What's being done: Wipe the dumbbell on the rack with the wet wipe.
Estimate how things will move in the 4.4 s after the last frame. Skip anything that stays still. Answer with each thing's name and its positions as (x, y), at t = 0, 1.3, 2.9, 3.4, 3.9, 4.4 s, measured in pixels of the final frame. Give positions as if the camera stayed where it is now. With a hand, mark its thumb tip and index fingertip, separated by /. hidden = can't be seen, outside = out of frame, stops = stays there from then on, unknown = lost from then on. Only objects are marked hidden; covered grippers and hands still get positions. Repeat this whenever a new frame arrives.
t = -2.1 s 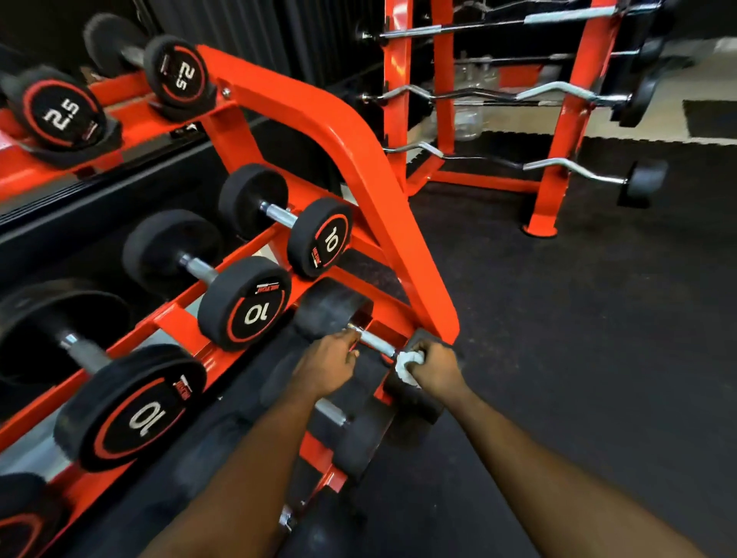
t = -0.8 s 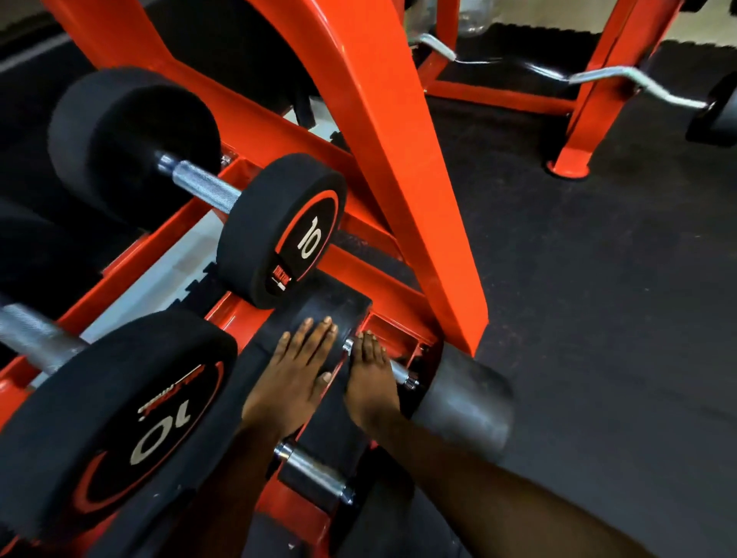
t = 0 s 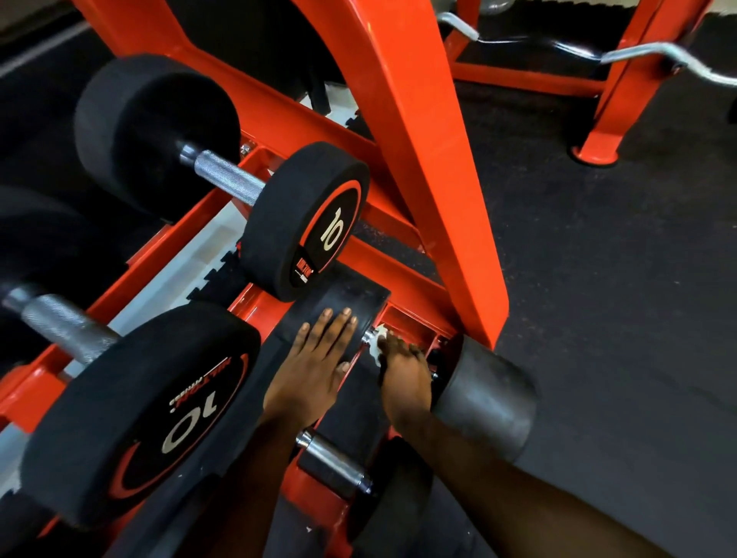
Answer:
white wet wipe: (377, 342) (375, 351) hidden (411, 354) (396, 337) hidden
right hand: (390, 367)/(379, 346) (387, 347)/(384, 354) unknown

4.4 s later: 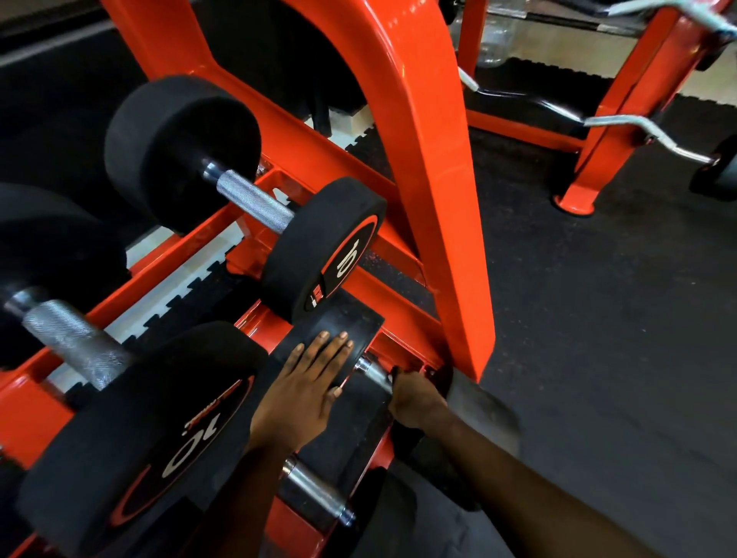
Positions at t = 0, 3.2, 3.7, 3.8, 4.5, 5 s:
white wet wipe: hidden (384, 369) (382, 396) (384, 396) (397, 388) (418, 410)
left hand: (335, 388)/(341, 341) (336, 386)/(343, 340) (334, 386)/(342, 340) (334, 386)/(344, 340) (332, 390)/(346, 340) (406, 388)/(410, 385)
right hand: (397, 392)/(395, 379) (378, 364)/(382, 374) (390, 366)/(389, 378) unknown

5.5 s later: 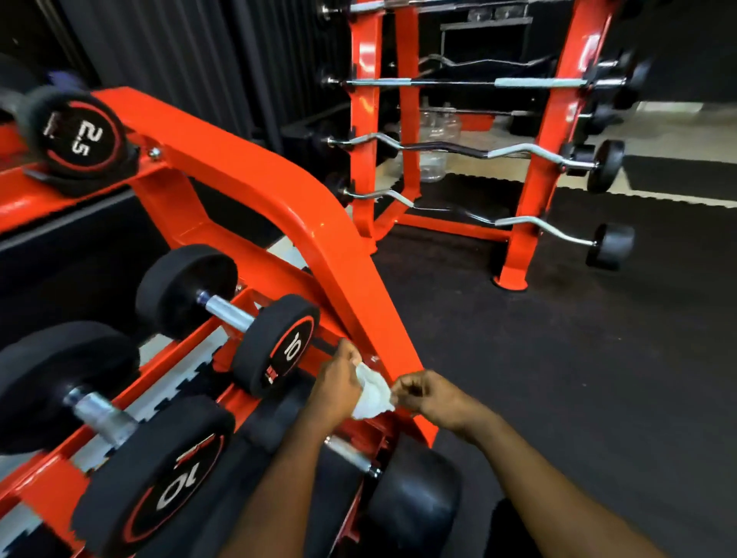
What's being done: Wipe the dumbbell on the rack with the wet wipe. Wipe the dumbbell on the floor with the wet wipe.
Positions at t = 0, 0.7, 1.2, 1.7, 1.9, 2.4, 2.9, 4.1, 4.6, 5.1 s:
white wet wipe: (371, 392) (245, 252) hidden hidden hidden hidden hidden hidden hidden hidden
left hand: (349, 372)/(358, 364) (237, 261)/(216, 251) unknown
right hand: (392, 403)/(392, 403) (250, 256)/(285, 238) unknown

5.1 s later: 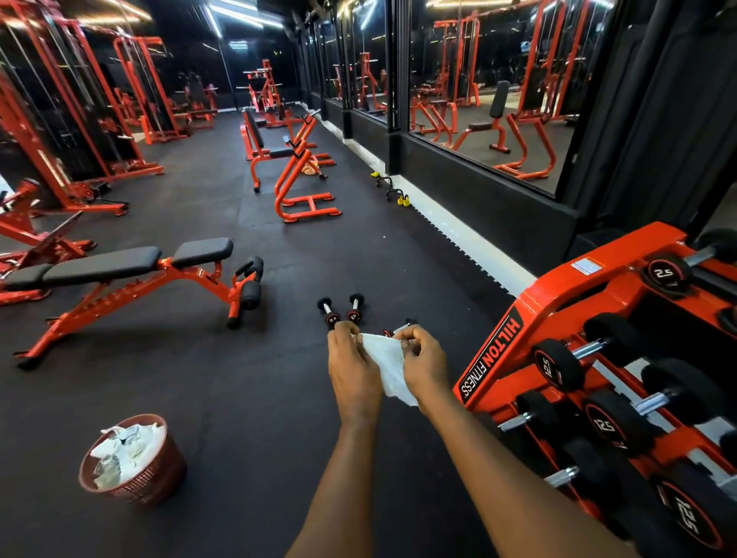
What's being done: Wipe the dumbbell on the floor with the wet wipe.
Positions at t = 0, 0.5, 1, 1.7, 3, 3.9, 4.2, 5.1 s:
white wet wipe: (390, 366) (393, 381) (391, 384) (386, 400) (396, 366) (401, 375) (400, 371) (389, 370)
left hand: (351, 345)/(361, 341) (356, 362)/(375, 343) (357, 396)/(371, 341) (359, 401)/(380, 358) (362, 330)/(363, 352) (367, 353)/(388, 331) (361, 343)/(377, 316) (356, 350)/(367, 352)
right hand: (410, 348)/(395, 344) (420, 360)/(409, 351) (417, 356)/(402, 344) (399, 366)/(405, 357) (411, 324)/(408, 330) (425, 317)/(427, 326) (425, 305)/(423, 334) (406, 353)/(412, 359)

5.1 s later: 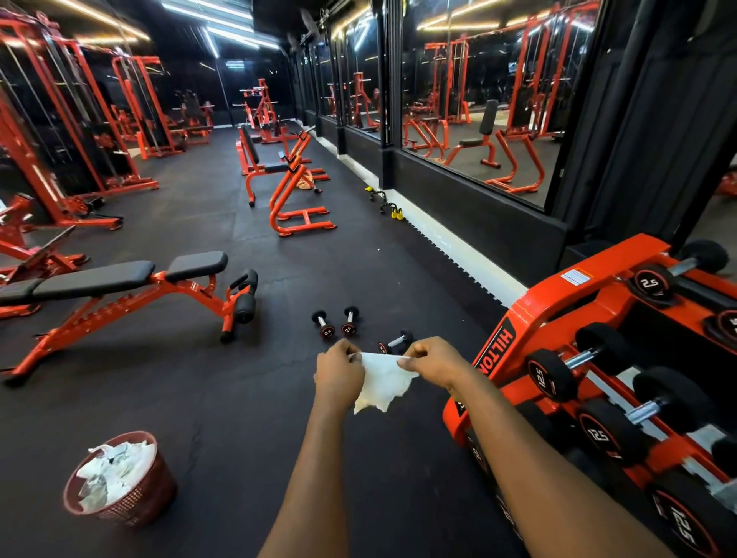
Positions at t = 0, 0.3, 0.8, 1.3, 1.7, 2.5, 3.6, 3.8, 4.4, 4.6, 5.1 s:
white wet wipe: (382, 380) (387, 361) (362, 357) (329, 347) (335, 318) (337, 251) (404, 319) (407, 337) (406, 356) (404, 354) (413, 351)
left hand: (349, 360)/(361, 362) (347, 340)/(349, 333) (345, 352)/(332, 343) (315, 361)/(313, 339) (316, 318)/(316, 312) (329, 253)/(329, 256) (386, 319)/(386, 320) (398, 348)/(395, 344) (405, 367)/(397, 356) stops
right hand: (399, 362)/(404, 369) (402, 326)/(404, 347) (378, 332)/(393, 340) (334, 346)/(341, 340) (345, 322)/(353, 318) (338, 258)/(338, 253) (408, 322)/(404, 315) (412, 339)/(407, 334) (409, 358)/(405, 355) (408, 359)/(402, 357) (414, 356)/(411, 355)

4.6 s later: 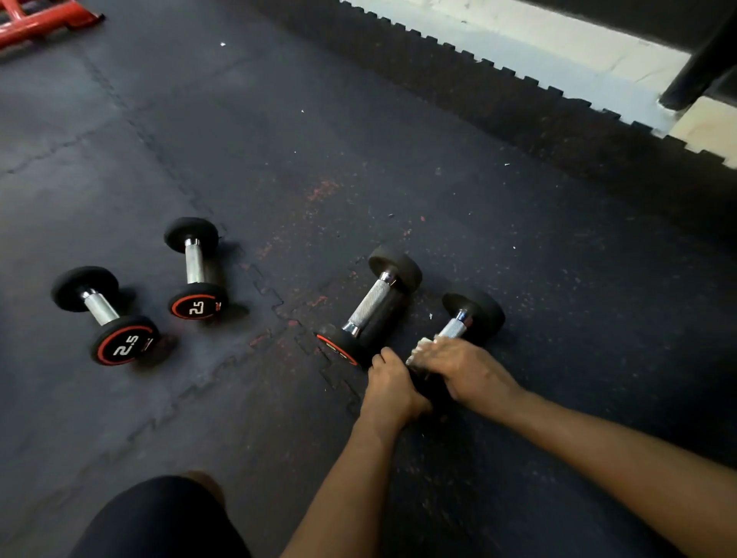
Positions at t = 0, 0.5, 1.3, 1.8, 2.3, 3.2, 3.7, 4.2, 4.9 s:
white wet wipe: (419, 351) (440, 327) (431, 347) (456, 318) (461, 355) (465, 342) (460, 359) (472, 334) (436, 362)
left hand: (434, 406)/(393, 360) (445, 410)/(397, 358) (450, 417)/(403, 364) stops
right hand: (443, 371)/(415, 363) (459, 349)/(435, 341) (463, 373)/(427, 358) (468, 356)/(451, 329) (472, 361)/(469, 334) (468, 340)/(459, 340) (463, 354)/(459, 351) (474, 338)/(471, 337) (442, 368)/(447, 353)

